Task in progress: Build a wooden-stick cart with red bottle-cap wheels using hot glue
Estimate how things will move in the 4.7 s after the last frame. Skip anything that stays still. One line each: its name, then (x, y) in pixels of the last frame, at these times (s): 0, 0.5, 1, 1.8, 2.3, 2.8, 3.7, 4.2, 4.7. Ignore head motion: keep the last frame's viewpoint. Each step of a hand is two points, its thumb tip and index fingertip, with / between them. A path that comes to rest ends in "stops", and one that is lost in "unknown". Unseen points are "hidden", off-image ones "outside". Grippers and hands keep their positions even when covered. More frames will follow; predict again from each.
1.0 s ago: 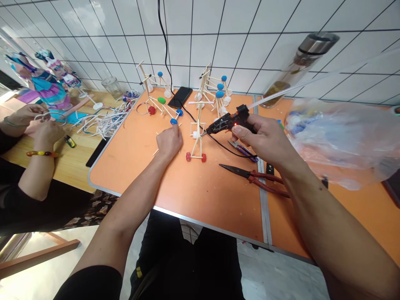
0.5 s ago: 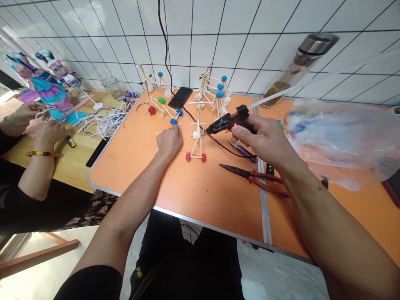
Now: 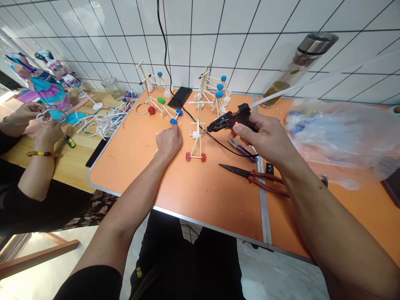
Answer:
black hot glue gun: (230, 119) (229, 121) (228, 122) (241, 122) (250, 126) (248, 129) stops
left hand: (176, 131)/(176, 131) (177, 131)/(176, 131) (177, 131)/(176, 131) (177, 131)/(176, 131) (177, 130)/(176, 130) (176, 130)/(175, 127) (180, 125)/(183, 124) (181, 126)/(185, 125) (181, 127)/(185, 127)
right hand: (230, 127)/(231, 131) (228, 128)/(230, 134) (228, 128)/(230, 136) (235, 128)/(241, 135) (244, 132)/(248, 136) (244, 136)/(245, 136) stops

